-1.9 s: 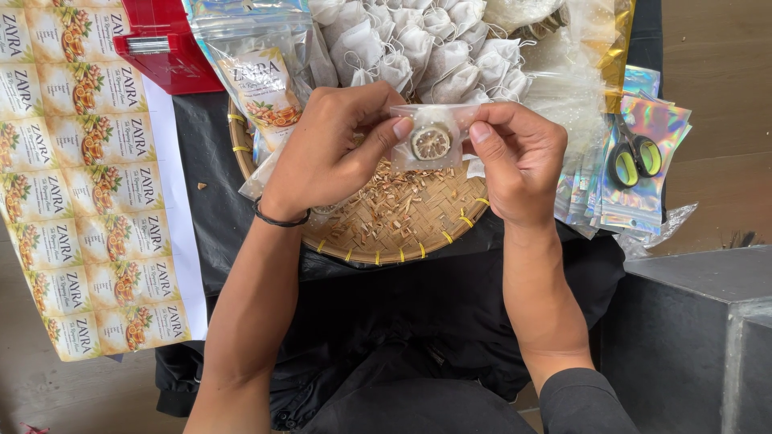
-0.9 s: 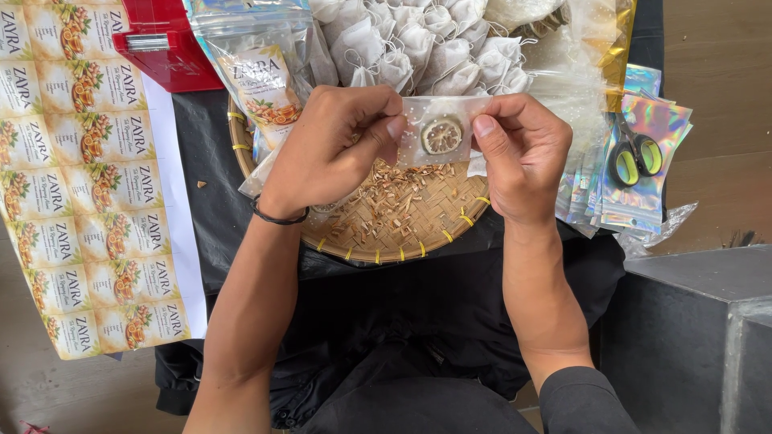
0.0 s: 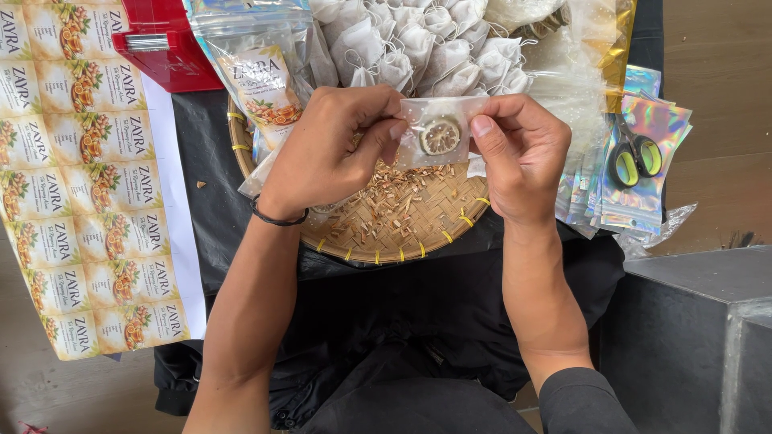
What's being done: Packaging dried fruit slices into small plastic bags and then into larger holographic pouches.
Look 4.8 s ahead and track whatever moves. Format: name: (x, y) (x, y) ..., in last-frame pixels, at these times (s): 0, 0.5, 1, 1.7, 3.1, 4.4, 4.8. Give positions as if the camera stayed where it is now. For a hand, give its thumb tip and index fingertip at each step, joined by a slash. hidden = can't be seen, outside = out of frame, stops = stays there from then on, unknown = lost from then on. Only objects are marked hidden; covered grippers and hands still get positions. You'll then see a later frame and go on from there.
small clear bag with dried citrus slice: (438, 134) (443, 134) (433, 136) (424, 153) (399, 168) (339, 183) (325, 181)
left hand: (392, 134)/(394, 143) (397, 139)/(398, 137) (404, 130)/(391, 139) (413, 137)/(397, 148) (320, 83)/(302, 142) (315, 208)/(269, 165) (297, 198)/(260, 163)
right hand: (476, 125)/(477, 119) (481, 124)/(480, 115) (470, 137)/(474, 122) (459, 146)/(461, 134) (399, 194)/(405, 141) (367, 218)/(343, 185) (360, 232)/(337, 210)

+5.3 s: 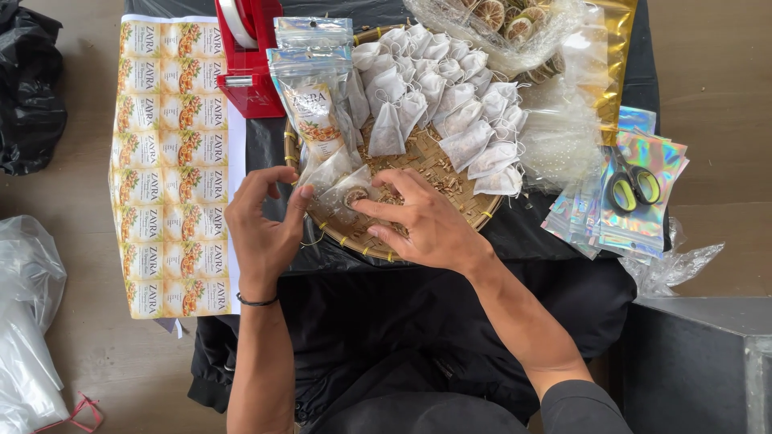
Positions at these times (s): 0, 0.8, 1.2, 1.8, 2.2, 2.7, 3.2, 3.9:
black and green scissors: (626, 178) (626, 178) (626, 178) (631, 180) (627, 181) (657, 183) (602, 168) (590, 172)
left hand: (309, 182)/(297, 170) (213, 50)/(222, 79) (244, 83)/(256, 113) (249, 93)/(258, 123) (245, 94)/(257, 122) (242, 101)/(256, 124) (244, 105)/(254, 131) (242, 108)/(255, 131)
right hand: (370, 228)/(352, 206) (481, 182)/(482, 161) (679, 174)/(693, 147) (621, 219)/(660, 170) (613, 217)/(656, 181) (649, 199)/(684, 188) (584, 195)/(624, 189) (660, 193)/(687, 184)

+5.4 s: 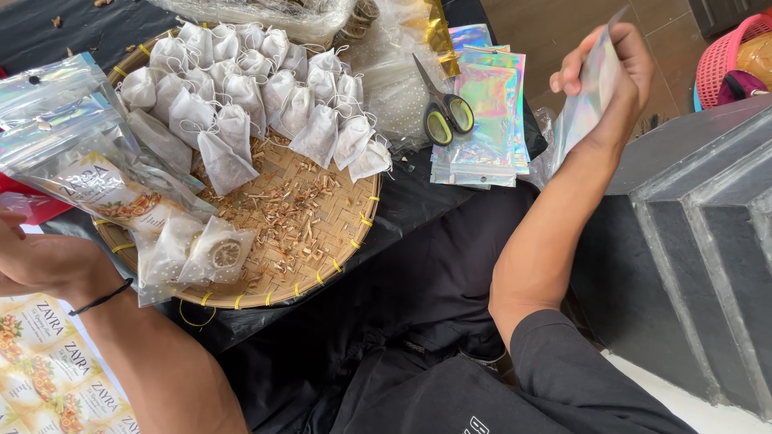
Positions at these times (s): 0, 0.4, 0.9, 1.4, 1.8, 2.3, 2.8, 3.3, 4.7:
black and green scissors: (440, 105) (440, 105) (454, 97) (456, 105) stops
holographic zip pouch: (587, 100) (493, 131) (496, 128) (505, 124) (419, 190) (257, 169) (145, 258) (155, 306) (148, 328)
left hand: outside/(25, 232) outside/(26, 231) outside/(29, 228) outside/(19, 234) outside (38, 272)/(78, 251) (147, 309)/(181, 315) (161, 336)/(178, 364) (278, 271)/(242, 307)
right hand: (603, 48)/(593, 47) (474, 113)/(479, 114) (492, 104)/(492, 104) (511, 85)/(512, 84) (486, 133)/(468, 127) (350, 135)/(340, 124) (281, 209)/(282, 184) (284, 217)/(262, 197) (260, 282)/(261, 291)

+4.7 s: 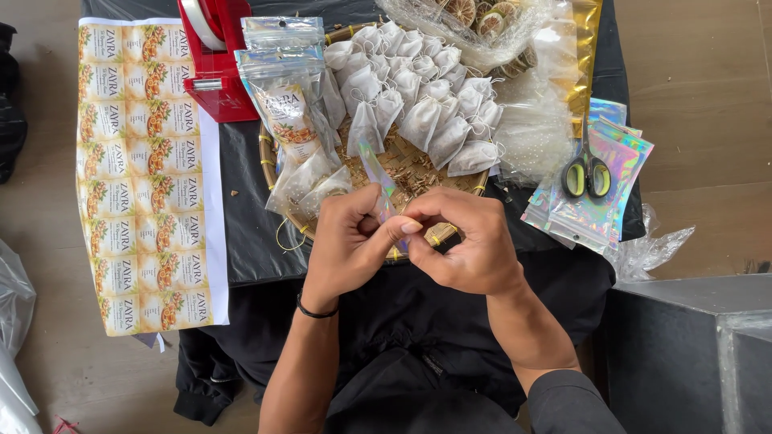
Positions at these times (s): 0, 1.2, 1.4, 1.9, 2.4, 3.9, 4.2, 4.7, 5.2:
holographic zip pouch: (382, 193) (370, 177) (369, 176) (371, 165) (366, 156) (394, 176) (383, 210) (382, 219) (385, 234)
left hand: (418, 220)/(376, 237) (398, 204)/(396, 212) (398, 202)/(394, 212) (404, 203)/(393, 224) (396, 205)/(382, 233) (430, 241)/(441, 157) (426, 252)/(440, 175) (432, 265)/(414, 167) (438, 279)/(437, 185)
right hand: (404, 222)/(405, 227) (414, 201)/(413, 210) (415, 200)/(415, 215) (410, 201)/(409, 207) (410, 200)/(410, 216) (452, 212)/(447, 205) (437, 221)/(443, 216) (460, 242)/(439, 235) (436, 270)/(418, 251)

